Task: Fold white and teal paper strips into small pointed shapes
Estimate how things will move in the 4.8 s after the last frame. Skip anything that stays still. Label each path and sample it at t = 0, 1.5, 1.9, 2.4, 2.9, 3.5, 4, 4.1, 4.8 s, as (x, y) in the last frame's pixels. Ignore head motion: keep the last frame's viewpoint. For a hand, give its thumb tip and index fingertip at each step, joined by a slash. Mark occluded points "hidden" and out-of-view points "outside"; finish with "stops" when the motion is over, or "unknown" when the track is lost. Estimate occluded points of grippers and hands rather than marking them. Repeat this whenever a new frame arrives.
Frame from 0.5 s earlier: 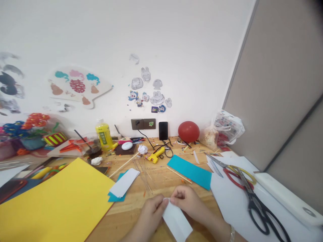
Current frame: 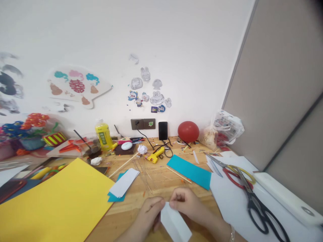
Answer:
white folded paper strip: (175, 224) (165, 191) (167, 190) (167, 191) (167, 191) (171, 197) (175, 208) (176, 213) (178, 216)
left hand: (167, 199)/(161, 217) (168, 195)/(168, 200) (173, 202)/(170, 200) (176, 209)/(171, 200) (175, 210)/(172, 198) (167, 205)/(166, 206) (168, 196)/(164, 207) (169, 197)/(165, 208) (171, 200)/(167, 211)
right hand: (169, 203)/(174, 207) (169, 201)/(170, 204) (172, 202)/(170, 201) (174, 204)/(171, 199) (174, 201)/(172, 193) (178, 191)/(176, 185) (173, 195)/(173, 195) (172, 197)/(172, 198) (170, 207)/(173, 205)

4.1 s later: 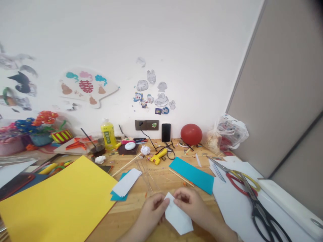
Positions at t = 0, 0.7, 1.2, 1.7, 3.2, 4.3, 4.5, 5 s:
left hand: (172, 198)/(166, 210) (173, 201)/(168, 213) (174, 202)/(170, 214) (174, 201)/(168, 210) (175, 207)/(170, 211) (176, 208)/(169, 209) (175, 205)/(169, 209) (170, 196)/(167, 209)
right hand: (174, 199)/(174, 200) (172, 209)/(175, 207) (173, 209)/(174, 206) (173, 206)/(174, 205) (173, 209)/(173, 204) (174, 207)/(173, 202) (173, 207)/(173, 201) (173, 201)/(170, 198)

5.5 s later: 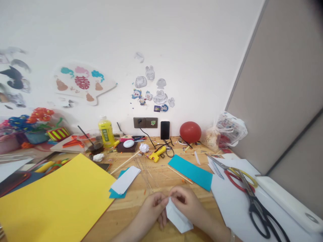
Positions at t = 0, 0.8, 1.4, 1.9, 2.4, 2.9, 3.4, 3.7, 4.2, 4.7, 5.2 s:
white folded paper strip: (178, 216) (177, 211) (177, 212) (179, 212) (179, 213) (179, 214) (178, 214) (179, 216) (179, 213) (171, 196) (173, 200)
left hand: (170, 196)/(167, 207) (172, 200)/(167, 208) (171, 198)/(166, 209) (171, 197)/(167, 210) (171, 197)/(167, 209) (171, 198)/(167, 210) (169, 196)/(166, 210) (170, 200)/(168, 212) (171, 204)/(168, 212) (162, 196)/(160, 198) (167, 211)/(167, 210)
right hand: (173, 199)/(169, 200) (172, 196)/(171, 202) (172, 198)/(170, 202) (172, 199)/(169, 202) (173, 201)/(170, 203) (173, 200)/(170, 203) (172, 200)/(170, 202) (172, 200)/(170, 202) (172, 198)/(174, 203) (180, 197)/(177, 190) (184, 207)/(181, 196)

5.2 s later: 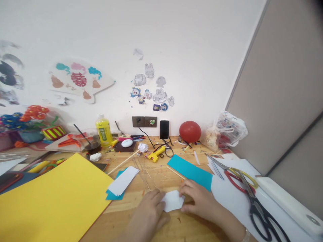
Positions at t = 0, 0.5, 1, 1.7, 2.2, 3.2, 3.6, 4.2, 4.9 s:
left hand: (165, 213)/(166, 212) (164, 207)/(163, 214) (162, 201)/(162, 208) (160, 201)/(162, 206) (160, 205)/(164, 212) (161, 200)/(161, 205) (161, 201)/(161, 205) (161, 202)/(160, 209) (156, 201)/(154, 209)
right hand: (183, 208)/(180, 198) (181, 202)/(181, 207) (181, 200)/(181, 203) (180, 200)/(180, 199) (181, 204)/(182, 206) (182, 200)/(181, 198) (172, 208)/(168, 208) (184, 204)/(174, 207) (191, 204)/(178, 207)

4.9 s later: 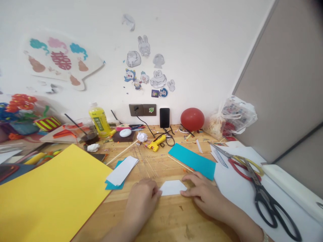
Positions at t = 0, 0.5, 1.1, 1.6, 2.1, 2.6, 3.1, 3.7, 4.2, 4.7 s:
white folded paper strip: (173, 188) (171, 191) (174, 197) (173, 194) (172, 194) (172, 191) stops
left hand: (157, 190)/(155, 197) (171, 207)/(171, 194) (165, 194)/(170, 195) (165, 198)/(168, 201) (164, 197)/(167, 206) (161, 192)/(162, 198) (159, 190)/(162, 196) (163, 200)/(167, 198) (158, 204)/(163, 201) (160, 203)/(168, 201)
right hand: (193, 193)/(180, 195) (186, 202)/(175, 208) (189, 193)/(181, 193) (185, 192)/(181, 197) (183, 196)/(182, 201) (183, 192)/(184, 194) (185, 190)/(185, 194) (175, 197)/(172, 193) (191, 195)/(179, 196) (183, 200)/(174, 194)

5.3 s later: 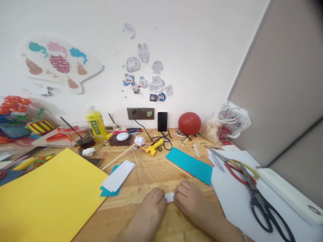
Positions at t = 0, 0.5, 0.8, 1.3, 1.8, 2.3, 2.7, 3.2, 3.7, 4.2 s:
white folded paper strip: (170, 198) (169, 198) (170, 201) (171, 201) (169, 204) (171, 198) (171, 198) (170, 197) (170, 198) (170, 200)
left hand: (162, 200)/(166, 208) (163, 197)/(161, 198) (163, 206)/(164, 203) (166, 200)/(163, 207) (166, 206)/(163, 212) (165, 204)/(169, 199) (166, 203)/(169, 207) (165, 200)/(164, 208) (164, 199)/(161, 211) (167, 202)/(166, 211)
right hand: (176, 197)/(176, 204) (176, 196)/(176, 196) (176, 198)/(176, 199) (174, 197)/(176, 205) (173, 204)/(173, 209) (177, 198)/(177, 212) (177, 198)/(178, 212) (177, 198)/(179, 210) (177, 199)/(179, 211) (178, 201)/(178, 215)

